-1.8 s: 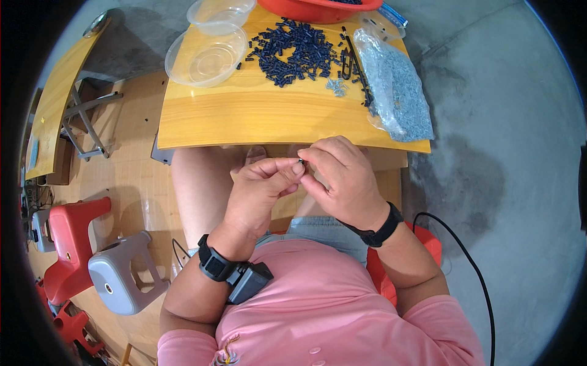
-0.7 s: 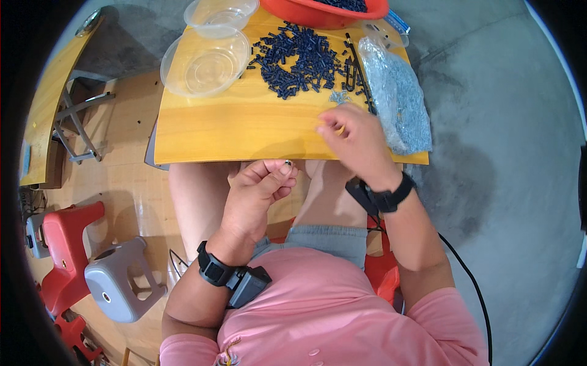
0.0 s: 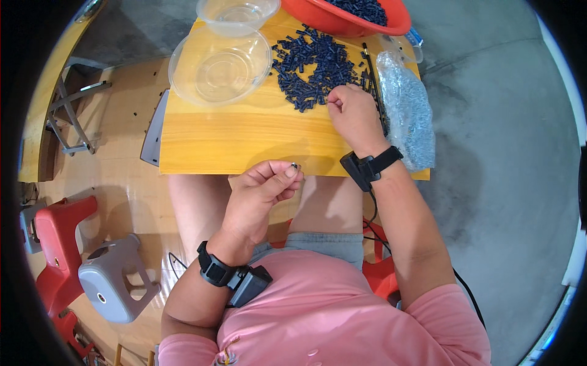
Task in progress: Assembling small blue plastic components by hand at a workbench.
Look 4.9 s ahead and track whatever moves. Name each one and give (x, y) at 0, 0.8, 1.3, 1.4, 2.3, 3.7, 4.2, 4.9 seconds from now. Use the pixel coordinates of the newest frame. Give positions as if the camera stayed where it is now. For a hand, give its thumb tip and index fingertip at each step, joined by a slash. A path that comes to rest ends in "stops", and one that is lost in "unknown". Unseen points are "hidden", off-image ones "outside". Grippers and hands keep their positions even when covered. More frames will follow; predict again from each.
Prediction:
small dark blue plastic sleeve: (295, 167) (322, 187) (341, 212) (341, 213) (345, 223) (338, 218) (337, 218) (330, 213)
small dark blue plastic plug: hidden (352, 152) (347, 204) (348, 206) (352, 215) (342, 212) (339, 212) (332, 207)
left hand: (288, 169)/(294, 171) (315, 192)/(318, 187) (335, 218)/(337, 210) unknown
right hand: (333, 105)/(333, 105) (357, 160)/(352, 151) (353, 203)/(345, 194) (352, 205)/(344, 196) (356, 216)/(349, 207) (345, 215)/(342, 206) (340, 225)/(345, 210) (332, 225)/(341, 206)

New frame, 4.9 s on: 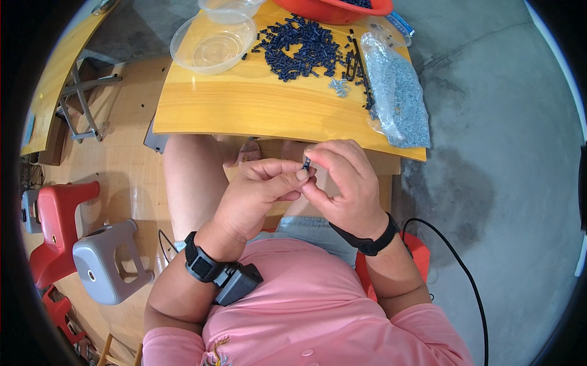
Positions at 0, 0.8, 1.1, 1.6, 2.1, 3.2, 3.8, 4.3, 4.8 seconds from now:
small dark blue plastic sleeve: (305, 168) (307, 172) (305, 178) (307, 172) (313, 176) (302, 172) (309, 175) (314, 185) (312, 179)
small dark blue plastic plug: (307, 161) (307, 168) (310, 166) (309, 167) (317, 170) (303, 170) (311, 169) (316, 178) (314, 173)
left hand: (298, 174)/(306, 171) (300, 174)/(306, 178) (268, 147)/(300, 170) (303, 177)/(307, 176) (310, 180)/(315, 177) (302, 175)/(307, 174) (306, 184)/(310, 178) (308, 185)/(316, 183) (303, 190)/(308, 182)
right hand: (309, 183)/(313, 156) (305, 188)/(307, 162) (304, 186)/(311, 159) (308, 187)/(310, 159) (322, 177)/(318, 162) (304, 191)/(306, 171) (314, 184)/(316, 166) (318, 177)/(318, 172) (317, 190)/(318, 172)

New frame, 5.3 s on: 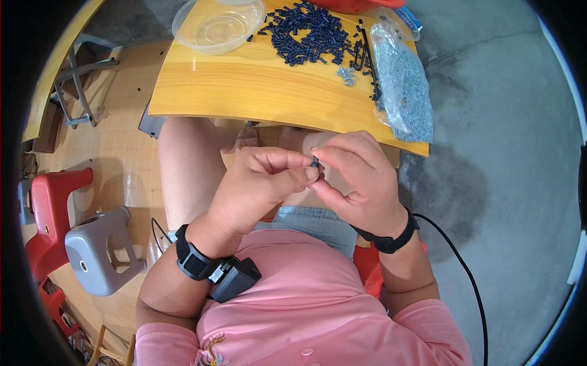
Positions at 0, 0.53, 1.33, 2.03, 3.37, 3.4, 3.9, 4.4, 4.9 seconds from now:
small dark blue plastic sleeve: (315, 166) (320, 162) (308, 169) (313, 182) hidden hidden (414, 48) (399, 30) (399, 30)
small dark blue plastic plug: (316, 159) (321, 155) (308, 166) hidden hidden hidden (414, 48) (399, 28) (399, 28)
left hand: (308, 167)/(313, 171) (305, 163)/(315, 166) (307, 175)/(313, 172) (315, 188)/(318, 188) (308, 165)/(313, 164) (308, 164)/(312, 162) (295, 122)/(300, 126) (286, 114)/(293, 119) (289, 115)/(296, 123)
right hand: (315, 183)/(321, 156) (316, 181)/(322, 153) (308, 188)/(310, 162) (319, 201)/(330, 187) (313, 184)/(318, 160) (313, 184)/(314, 159) (411, 48)/(408, 46) (371, 39)/(369, 44) (361, 35)/(361, 39)

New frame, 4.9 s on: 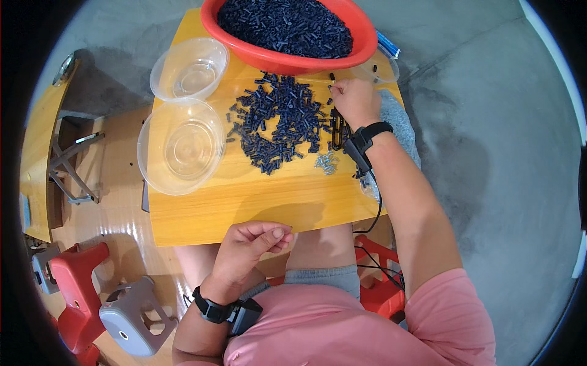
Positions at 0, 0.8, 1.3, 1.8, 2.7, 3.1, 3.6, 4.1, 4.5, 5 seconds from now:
small dark blue plastic sleeve: (331, 88) (333, 115) (288, 242) (296, 255) (299, 261) (292, 249) (287, 247) (287, 245) (300, 253) (302, 264)
tiny silver metal spring: hidden hidden hidden hidden hidden hidden hidden (339, 161) (306, 247) (306, 263)
left hand: (277, 232)/(286, 232) (272, 230)/(280, 228) (275, 240)/(282, 237) (283, 256)/(289, 245) (289, 260)/(293, 250) (285, 250)/(292, 244) (280, 247)/(286, 242) (279, 246)/(285, 240) (292, 252)/(297, 246) (296, 265)/(301, 256)
right hand: (335, 91)/(336, 94) (336, 125)/(336, 122) (296, 244)/(295, 236) (304, 256)/(301, 249) (305, 263)/(301, 257) (343, 186)/(344, 182) (339, 157)/(340, 156) (341, 167)/(342, 166) (319, 249)/(321, 245) (317, 268)/(320, 263)

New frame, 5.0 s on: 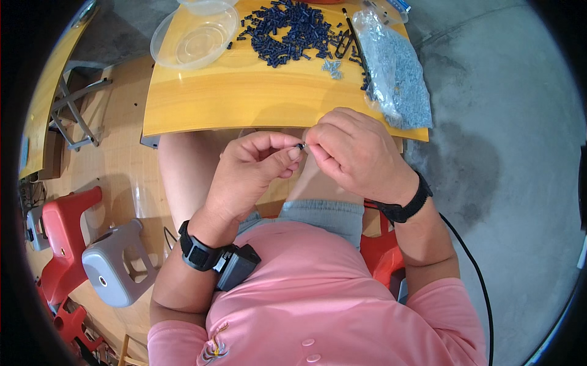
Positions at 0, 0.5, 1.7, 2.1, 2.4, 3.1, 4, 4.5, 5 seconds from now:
small dark blue plastic sleeve: (299, 146) (300, 151) (286, 139) (282, 135) (280, 133) (275, 127) (261, 96) stops
tiny silver metal spring: (304, 145) (303, 150) (287, 137) (284, 133) (282, 131) (278, 127) (263, 94) stops
left hand: (292, 152)/(298, 146) (297, 160)/(299, 152) (278, 144)/(289, 139) (274, 141)/(285, 136) (273, 139)/(282, 139) (267, 131)/(277, 130) (255, 99)/(263, 100) (250, 96)/(258, 98) (250, 96)/(260, 98)
right hand: (316, 154)/(320, 145) (315, 159)/(322, 154) (297, 161)/(290, 139) (287, 155)/(286, 137) (287, 155)/(288, 139) (300, 130)/(303, 110) (315, 56)/(316, 61) (279, 38)/(283, 37) (315, 61)/(314, 62)

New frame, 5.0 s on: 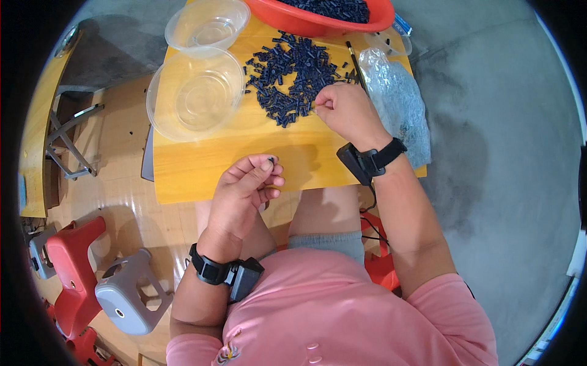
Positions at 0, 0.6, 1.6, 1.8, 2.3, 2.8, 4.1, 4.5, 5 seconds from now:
small dark blue plastic sleeve: (271, 160) (271, 161) (278, 165) (293, 172) (319, 194) (324, 201) (322, 207) (318, 205) (316, 209)
tiny silver metal spring: (273, 159) (273, 159) (281, 163) (296, 171) (322, 192) hidden hidden hidden hidden
small dark blue plastic plug: hidden hidden (323, 111) (334, 139) (330, 187) (332, 197) (330, 207) (326, 204) (322, 205)
left hand: (263, 164)/(272, 163) (262, 164)/(271, 162) (270, 168)/(276, 165) (286, 178)/(290, 173) (313, 203)/(315, 191) (318, 211)/(319, 202) (319, 215)/(319, 208) (314, 215)/(312, 208) (312, 220)/(312, 212)
right hand: (321, 110)/(321, 109) (311, 109)/(313, 104) (320, 118)/(328, 115) (331, 146)/(333, 136) (334, 194)/(329, 183) (336, 203)/(333, 194) (338, 209)/(339, 204) (334, 210)/(335, 203) (328, 213)/(327, 206)

